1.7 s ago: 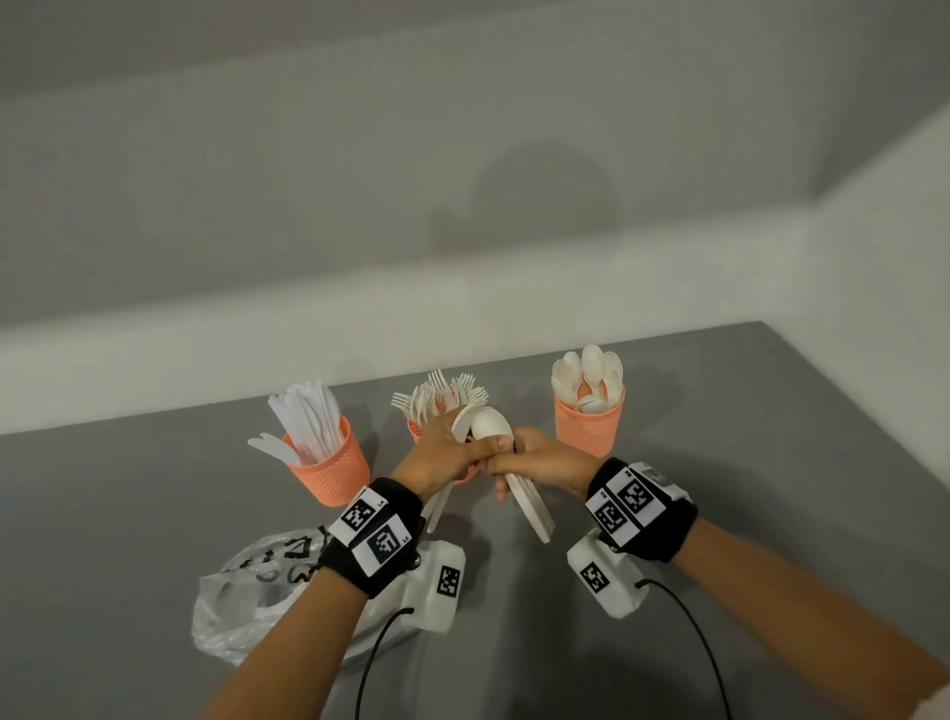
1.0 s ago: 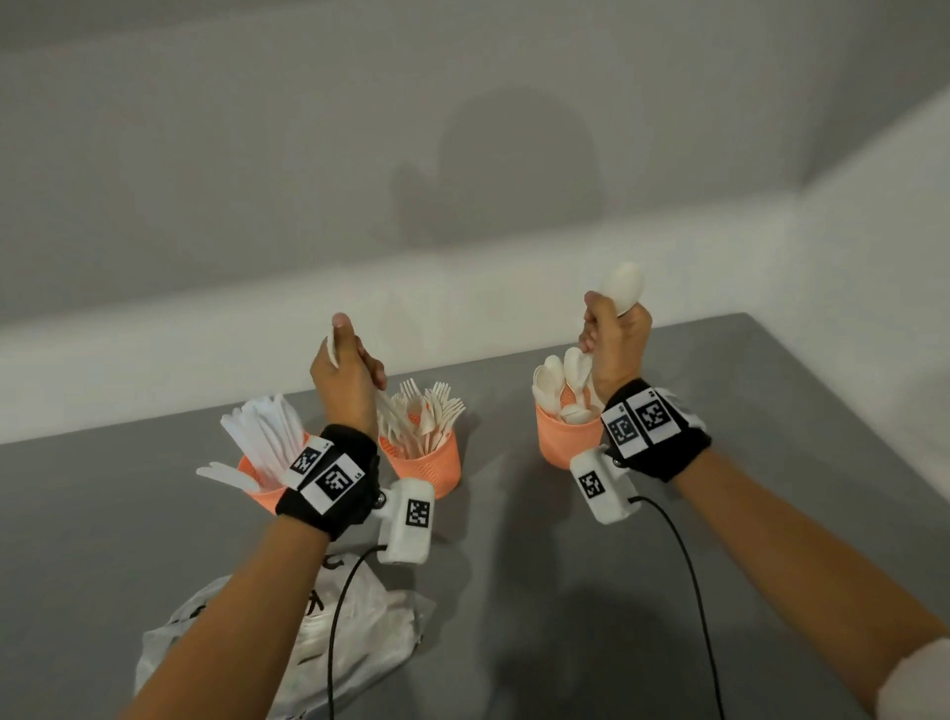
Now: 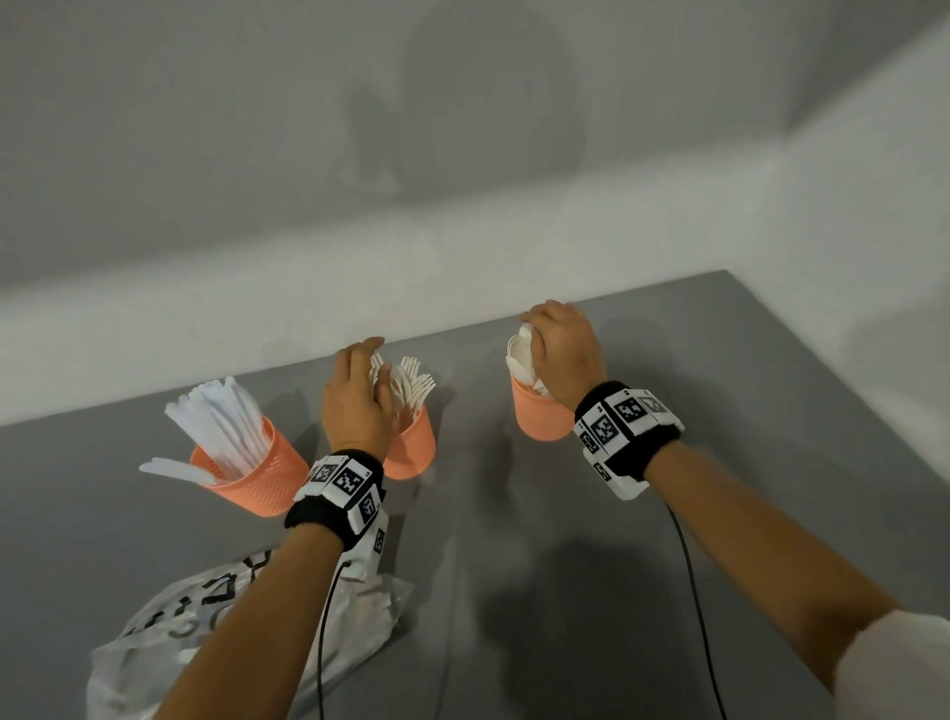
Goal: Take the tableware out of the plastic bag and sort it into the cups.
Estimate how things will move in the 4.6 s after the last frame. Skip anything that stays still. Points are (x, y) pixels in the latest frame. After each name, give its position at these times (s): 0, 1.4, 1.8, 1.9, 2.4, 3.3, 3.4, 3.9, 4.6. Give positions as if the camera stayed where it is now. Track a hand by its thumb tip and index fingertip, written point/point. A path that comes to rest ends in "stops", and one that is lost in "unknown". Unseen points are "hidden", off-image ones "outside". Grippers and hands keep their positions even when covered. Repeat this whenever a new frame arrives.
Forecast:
white plastic bag with black lettering: (245, 638) (245, 638) (244, 647) (243, 649) (214, 676) (195, 704) (194, 705) outside outside
bunch of white plastic cutlery: hidden hidden (249, 637) (249, 636) (241, 632) (247, 615) (248, 612) (256, 627) (273, 502)
left hand: (381, 366)/(380, 345) (97, 514)/(108, 526) (179, 680)/(172, 632) (171, 692)/(170, 629) (134, 710)/(147, 637) (138, 686)/(131, 636) (140, 680)/(130, 634) (149, 685)/(145, 638) (116, 585)/(123, 583)
right hand: (541, 330)/(525, 322) (208, 628)/(193, 634) (268, 664)/(266, 617) (273, 663)/(270, 613) (255, 680)/(260, 622) (262, 649)/(247, 600) (256, 648)/(248, 602) (288, 634)/(297, 606) (235, 508)/(236, 515)

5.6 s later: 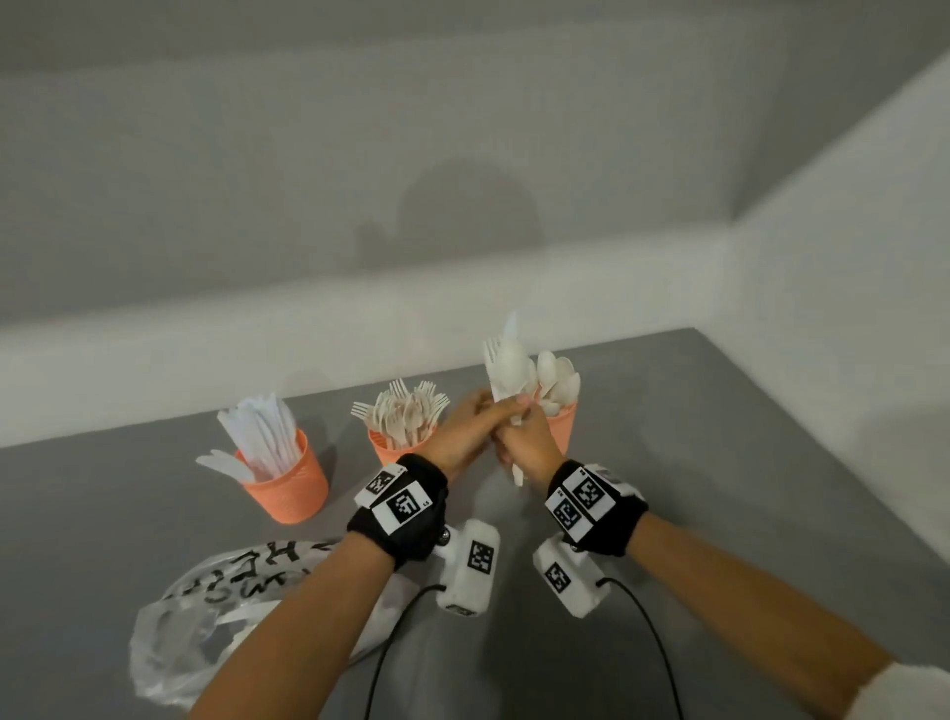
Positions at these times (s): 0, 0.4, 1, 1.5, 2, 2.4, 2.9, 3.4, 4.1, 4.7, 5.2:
bunch of white plastic cutlery: (512, 398) (472, 417) (479, 423) (482, 418) (492, 434) (490, 443) (488, 443) (465, 446) (448, 440) (451, 435) (459, 430)
white plastic knives: hidden hidden hidden (432, 397) (417, 418) (419, 409) (398, 388) (384, 399) (186, 367) (257, 424) hidden
left hand: (523, 391)/(529, 405) (507, 385)/(504, 417) (466, 380)/(453, 368) (438, 385)/(449, 398) (443, 379)/(445, 392) (444, 376)/(453, 378) (416, 360)/(419, 371) (395, 368)/(411, 384) (186, 329)/(216, 377) (284, 388)/(293, 398) (305, 400)/(285, 370)
right hand: (491, 412)/(488, 414) (467, 439)/(463, 449) (445, 427)/(457, 442) (453, 409)/(453, 429) (461, 428)/(489, 455) (458, 436)/(462, 453) (463, 441)/(451, 454) (437, 444)/(415, 456) (424, 428)/(406, 448) (427, 424)/(413, 438) (436, 413)/(416, 428)

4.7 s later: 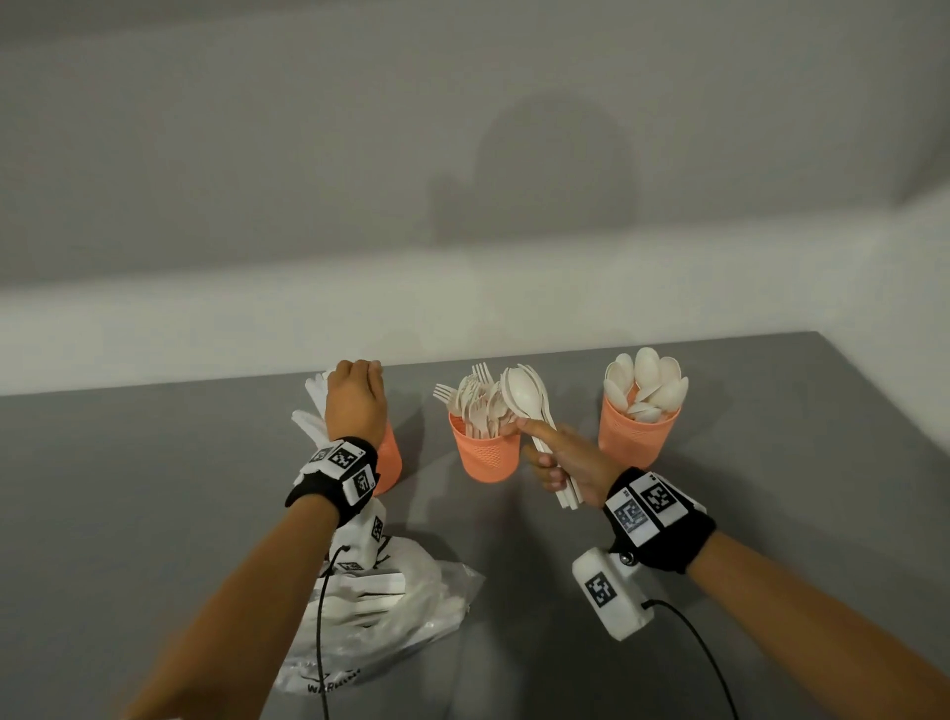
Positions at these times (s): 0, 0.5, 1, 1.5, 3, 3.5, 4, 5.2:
bunch of white plastic cutlery: (542, 435) (550, 431) (554, 435) (589, 434) (595, 451) (592, 441) (621, 418) (676, 336)
bunch of white plastic forks: hidden hidden hidden (435, 354) (528, 396) (544, 446) (532, 431) (440, 361)
left hand: (369, 365)/(376, 374) (389, 379)/(371, 346) (524, 387)/(528, 419) (441, 343)/(454, 326) (549, 384)/(547, 379) (567, 406)/(562, 420) (550, 369)/(558, 389) (443, 316)/(454, 344)
right hand: (515, 420)/(501, 434) (527, 410)/(504, 423) (529, 408)/(512, 437) (556, 412)/(537, 433) (583, 412)/(556, 443) (584, 416)/(573, 443) (613, 412)/(605, 433) (685, 318)/(673, 310)

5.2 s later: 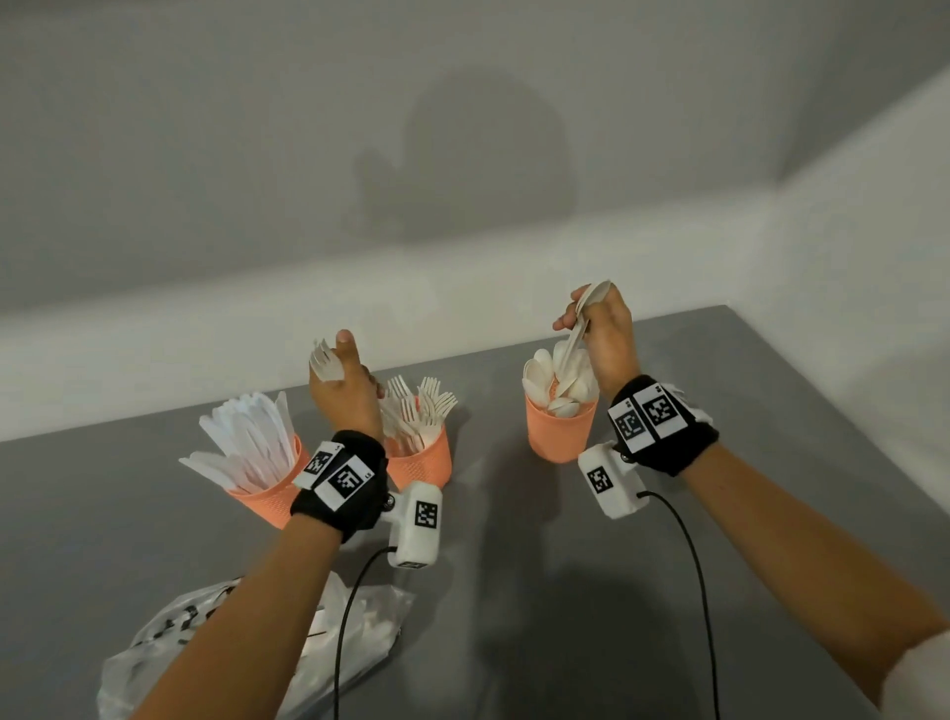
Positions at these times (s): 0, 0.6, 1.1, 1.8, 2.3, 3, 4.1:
white plastic bag with black lettering: (252, 650) (252, 650) (252, 650) (252, 650) (252, 650) (263, 656) (247, 630)
bunch of white plastic cutlery: (579, 330) (569, 355) (553, 373) hidden hidden hidden hidden
bunch of white plastic forks: (341, 380) (393, 404) (404, 402) hidden hidden hidden hidden
bunch of white plastic cutlery: hidden hidden hidden hidden hidden (257, 666) (234, 568)
left hand: (340, 332)/(355, 361) (402, 379)/(394, 390) (394, 373)/(402, 385) (439, 389)/(403, 375) (286, 395)/(287, 380) outside/(183, 657) (148, 656)/(142, 626)
right hand: (586, 310)/(574, 304) (573, 346)/(555, 319) (560, 359)/(539, 356) (519, 374)/(534, 343) (334, 428)/(324, 430) (281, 681)/(276, 632) (175, 586)/(193, 580)

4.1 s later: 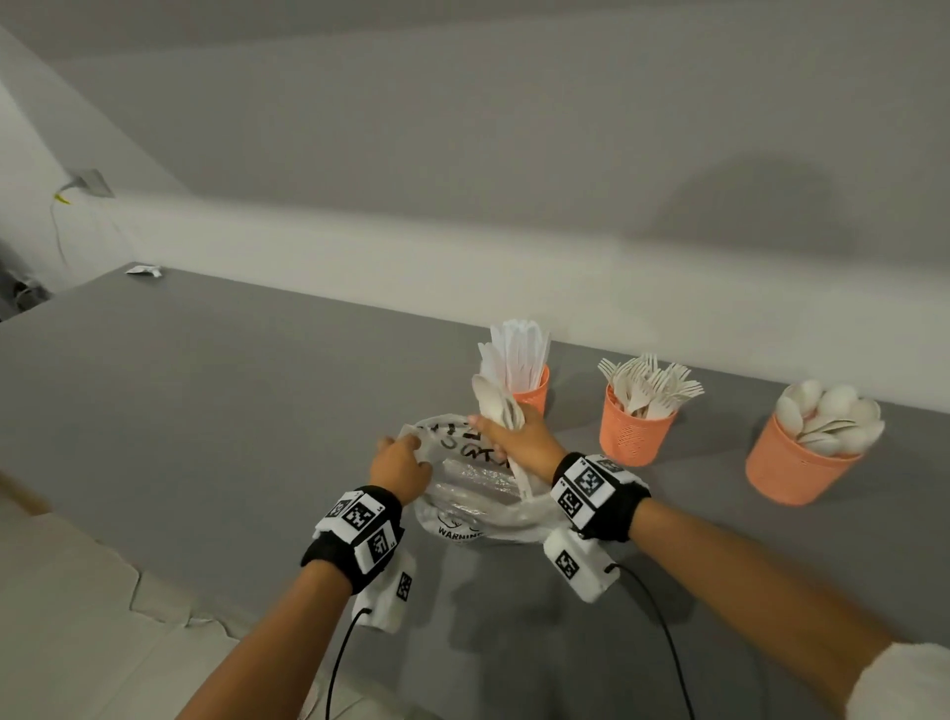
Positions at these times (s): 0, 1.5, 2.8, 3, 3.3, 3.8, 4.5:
white plastic bag with black lettering: (478, 481) (529, 471) stops
bunch of white plastic cutlery: (505, 428) (646, 427) (672, 448) (676, 443) (671, 451) (673, 449) (673, 434)
white plastic knives: hidden hidden (607, 400) (590, 362) (622, 387) (618, 403) (510, 282)
left hand: (422, 460)/(418, 441) (673, 389)/(675, 414) (590, 359)/(610, 364) (608, 338)/(613, 345) (656, 377)/(657, 381) (637, 356)/(646, 374) (521, 247)/(528, 290)
right hand: (468, 419)/(479, 421) (605, 432)/(620, 453) (642, 426)/(624, 435) (647, 426)/(633, 431) (633, 435)/(614, 439) (641, 416)/(647, 438) (648, 405)/(629, 422)

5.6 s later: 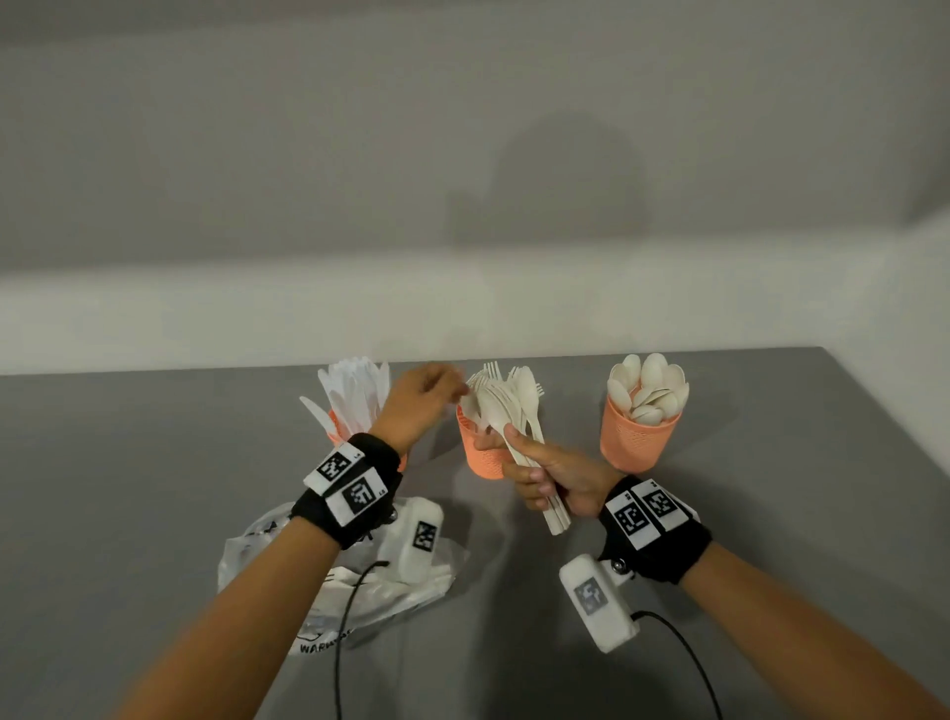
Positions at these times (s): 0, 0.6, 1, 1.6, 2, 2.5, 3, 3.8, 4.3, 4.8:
bunch of white plastic cutlery: (522, 453) (547, 461) (574, 457) (568, 435) (605, 420) (715, 321) (662, 355) hidden hidden hidden
bunch of white plastic forks: hidden (505, 409) (418, 393) (515, 441) (555, 411) (459, 357) (480, 390) hidden hidden hidden
left hand: (458, 370)/(468, 373) (480, 370)/(491, 378) (433, 332)/(449, 322) (545, 390)/(551, 416) (597, 395)/(585, 407) (455, 292)/(459, 339) (479, 348)/(469, 389) (549, 391)/(501, 360) (413, 358)/(418, 343) (283, 558)/(286, 552)
right hand: (503, 423)/(472, 443) (527, 454)/(503, 479) (554, 428)/(526, 461) (542, 454)/(571, 475) (583, 413)/(572, 408) (712, 286)/(702, 313) (648, 332)/(654, 324) (592, 371)/(613, 346) (462, 400)/(451, 401) (365, 568)/(378, 557)

